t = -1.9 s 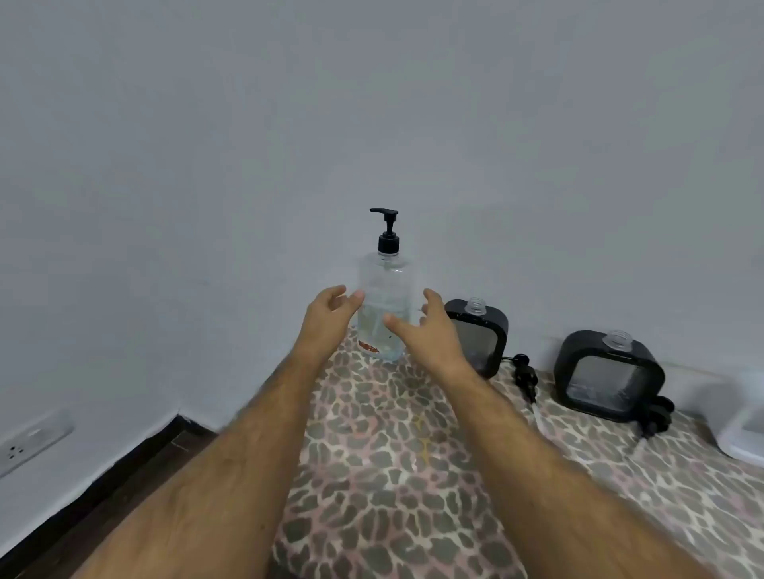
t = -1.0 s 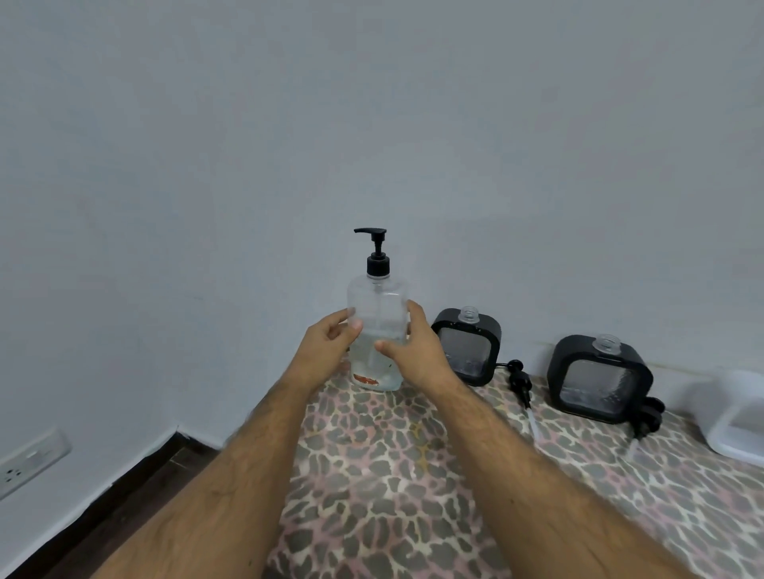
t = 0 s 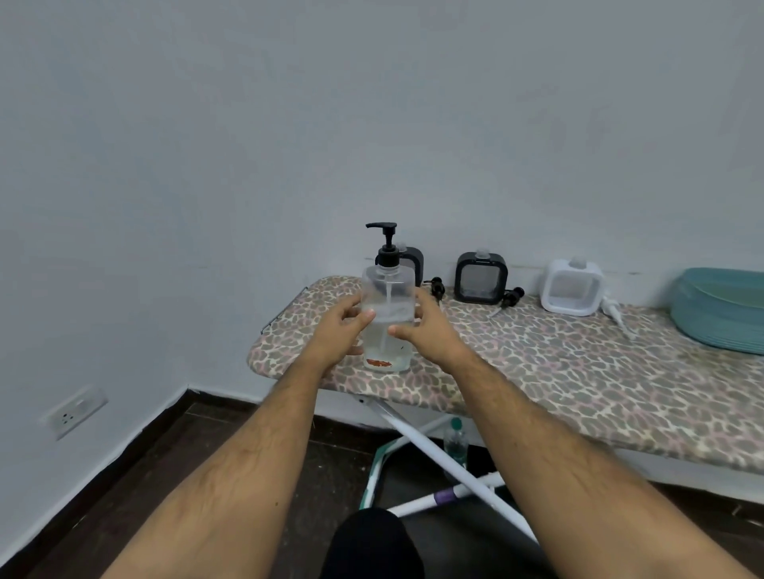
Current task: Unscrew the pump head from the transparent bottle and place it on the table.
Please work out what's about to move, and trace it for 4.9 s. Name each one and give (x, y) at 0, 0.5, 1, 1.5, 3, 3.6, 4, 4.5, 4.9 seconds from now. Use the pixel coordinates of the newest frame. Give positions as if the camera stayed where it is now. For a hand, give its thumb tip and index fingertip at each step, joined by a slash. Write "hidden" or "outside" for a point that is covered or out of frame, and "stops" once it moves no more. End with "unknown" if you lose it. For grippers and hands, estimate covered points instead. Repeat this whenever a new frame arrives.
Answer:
large transparent bottle: (388, 316) (369, 309) stops
black pump head with long tube: (387, 252) (366, 250) (366, 251) (365, 249) (366, 252) (366, 250) (366, 248) (363, 241) (347, 214)
left hand: (372, 308)/(370, 290) (353, 304)/(348, 287) (337, 271)/(324, 261) (370, 252)/(376, 244) (372, 264)/(355, 236) (361, 259)/(353, 241) (386, 257)/(376, 237) (378, 251)/(367, 238) (361, 218)/(351, 209)
right hand: (390, 331)/(398, 292) (370, 324)/(378, 287) (370, 293)/(396, 251) (353, 291)/(376, 261) (352, 301)/(379, 261) stops

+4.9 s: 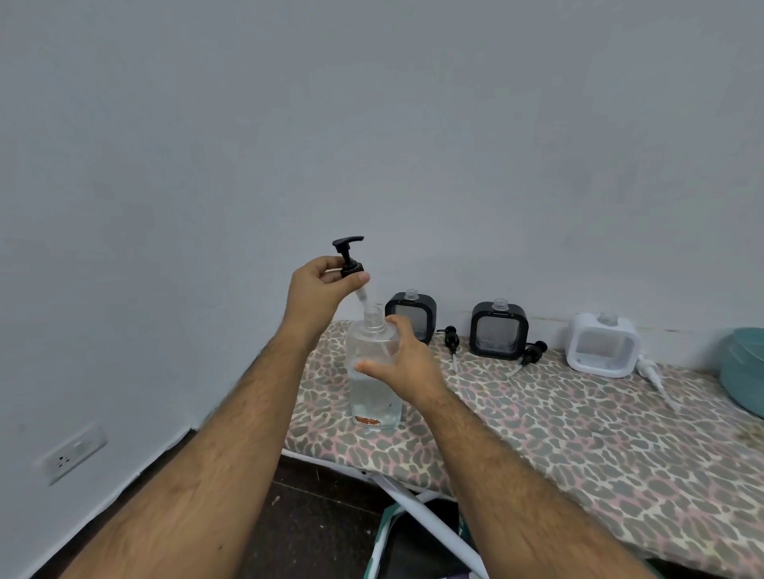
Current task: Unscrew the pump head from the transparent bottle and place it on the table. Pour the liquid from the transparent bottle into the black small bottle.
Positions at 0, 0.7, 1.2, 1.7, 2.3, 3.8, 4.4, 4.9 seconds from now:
large transparent bottle: (374, 371) (373, 371) (373, 372) (374, 370) (373, 371) (374, 367) (375, 369) (351, 366)
black pump head with long tube: (352, 269) (317, 232) (272, 226) (230, 265) (259, 329) (318, 364) (317, 376) (317, 376)
left hand: (366, 275)/(356, 265) (329, 230)/(316, 219) (280, 214)/(274, 213) (224, 244)/(236, 255) (264, 304)/(266, 316) (323, 339)/(321, 346) (369, 377)/(359, 346) (342, 375)/(334, 346)
right hand: (356, 362)/(384, 320) (356, 364)/(384, 319) (354, 367)/(384, 320) (356, 367)/(383, 320) (358, 367)/(385, 317) (360, 364)/(384, 315) (379, 399)/(391, 349) (355, 393)/(364, 360)

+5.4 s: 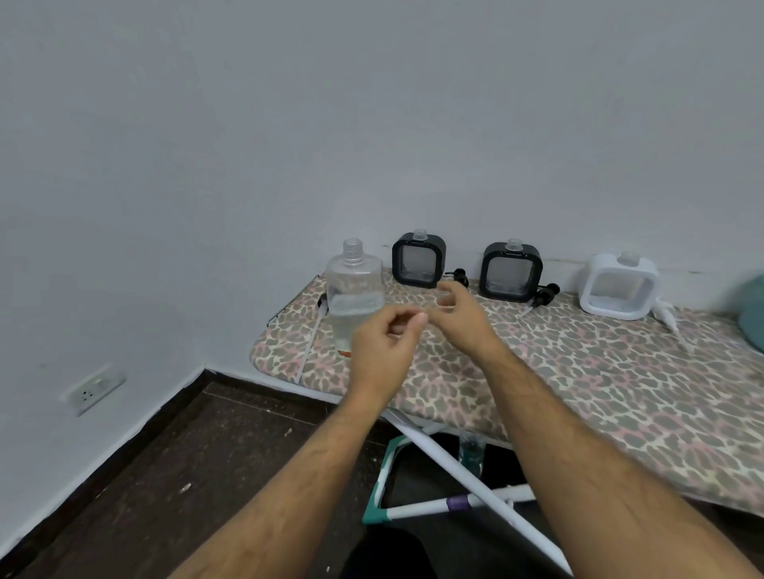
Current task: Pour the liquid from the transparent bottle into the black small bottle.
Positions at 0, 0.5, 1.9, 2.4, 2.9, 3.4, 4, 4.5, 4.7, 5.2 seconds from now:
large transparent bottle: (355, 298) (355, 298) (355, 298) (355, 298) (355, 298) (353, 302) (364, 303) (394, 301) (410, 307) (424, 307)
small black square bottle: (419, 260) (419, 260) (469, 302) (488, 346) (482, 344) (483, 344) (484, 342) (486, 340) (492, 338) (494, 336)
left hand: (421, 315)/(421, 310) (425, 255)/(404, 257) (446, 285)/(442, 282) (456, 317)/(450, 315) (429, 339)/(423, 329) (373, 318)/(331, 282) (396, 329)/(355, 303) (416, 331)/(378, 285) (415, 336)/(390, 279) (418, 330)/(415, 274)
right hand: (421, 307)/(438, 279) (448, 273)/(463, 251) (487, 313)/(502, 280) (494, 359)/(512, 329) (475, 350)/(500, 332) (472, 349)/(501, 333) (471, 350)/(512, 318) (474, 352)/(507, 320) (480, 353)/(516, 321) (480, 353)/(514, 322)

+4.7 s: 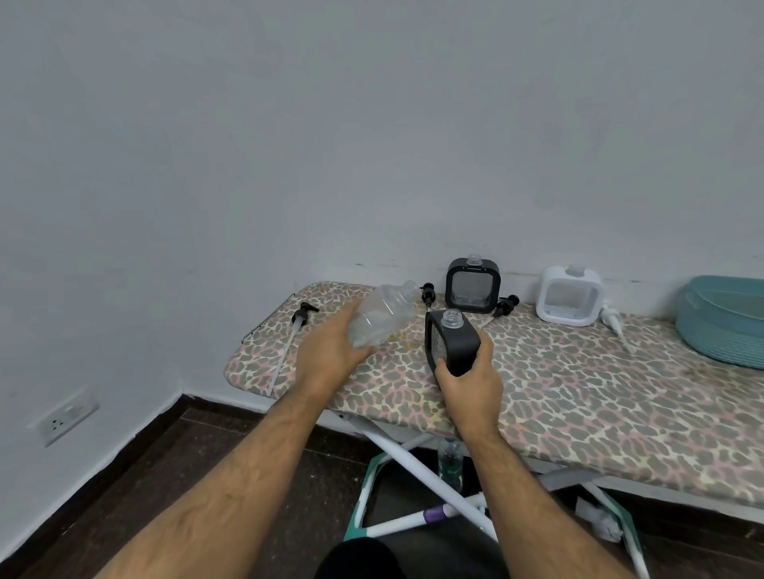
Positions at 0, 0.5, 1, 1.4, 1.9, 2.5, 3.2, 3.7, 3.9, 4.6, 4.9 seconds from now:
large transparent bottle: (376, 319) (388, 319) (390, 316) (392, 312) (394, 310) stops
left hand: (379, 345)/(355, 293) (382, 340)/(378, 288) (379, 337)/(383, 287) (380, 330)/(389, 281) (380, 325)/(392, 282) (378, 323)/(390, 280) (378, 321)/(390, 279) (377, 319)/(389, 279) (377, 319)/(389, 278) (374, 316)/(389, 277) (372, 313)/(389, 276)

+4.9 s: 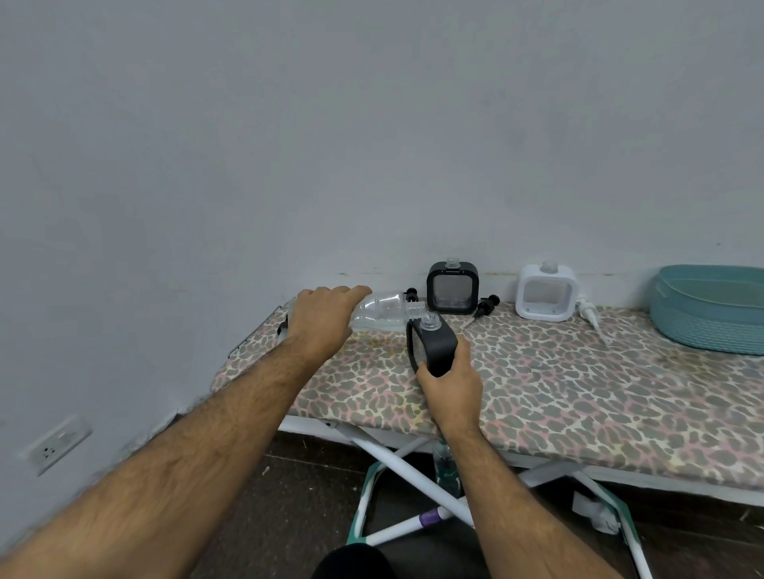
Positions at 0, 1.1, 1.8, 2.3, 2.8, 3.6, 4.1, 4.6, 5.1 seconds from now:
large transparent bottle: (370, 312) (370, 311) (370, 311) (370, 311) (370, 313) (346, 314) (318, 320) stops
left hand: (351, 320)/(365, 283) (349, 317)/(366, 283) (345, 316)/(366, 281) (345, 315)/(366, 281) (347, 319)/(365, 283) (354, 332)/(332, 296) (330, 335)/(303, 307) stops

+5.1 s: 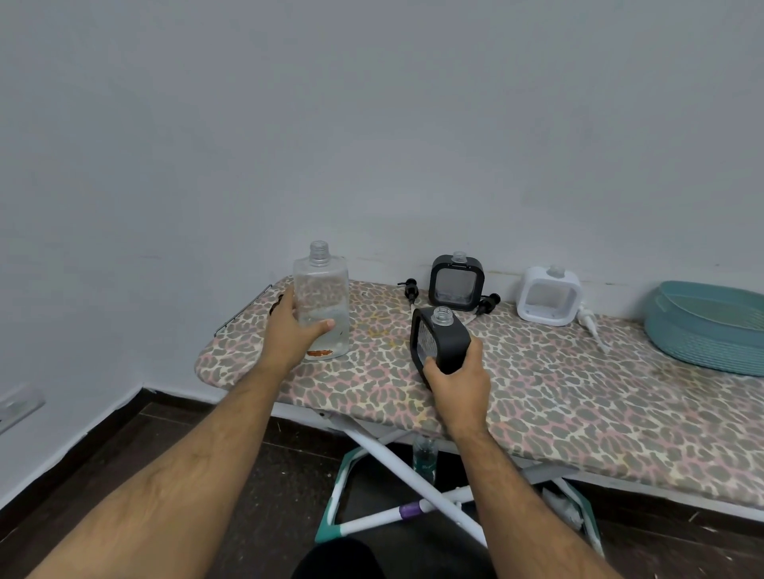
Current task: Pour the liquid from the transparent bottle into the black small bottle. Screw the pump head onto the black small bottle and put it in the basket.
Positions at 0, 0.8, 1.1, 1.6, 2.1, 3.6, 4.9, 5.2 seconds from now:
small black square bottle: (439, 341) (432, 347) (420, 349) (410, 352) stops
black pump head with short tube: (411, 291) (411, 291) (411, 291) (411, 291) (409, 294) (436, 257) (412, 304) (413, 310)
left hand: (336, 323)/(311, 289) (396, 335)/(384, 314) (406, 350)/(385, 316) (387, 326)/(393, 331) (383, 330)/(390, 333) (384, 331)/(391, 335) (387, 329)/(386, 339) (387, 329)/(389, 341)
right hand: (430, 360)/(453, 339) (438, 371)/(451, 328) (430, 371)/(435, 316) (442, 339)/(433, 309) (404, 279)/(406, 278) (432, 257)/(448, 233) (406, 320)/(422, 278) (407, 324)/(423, 286)

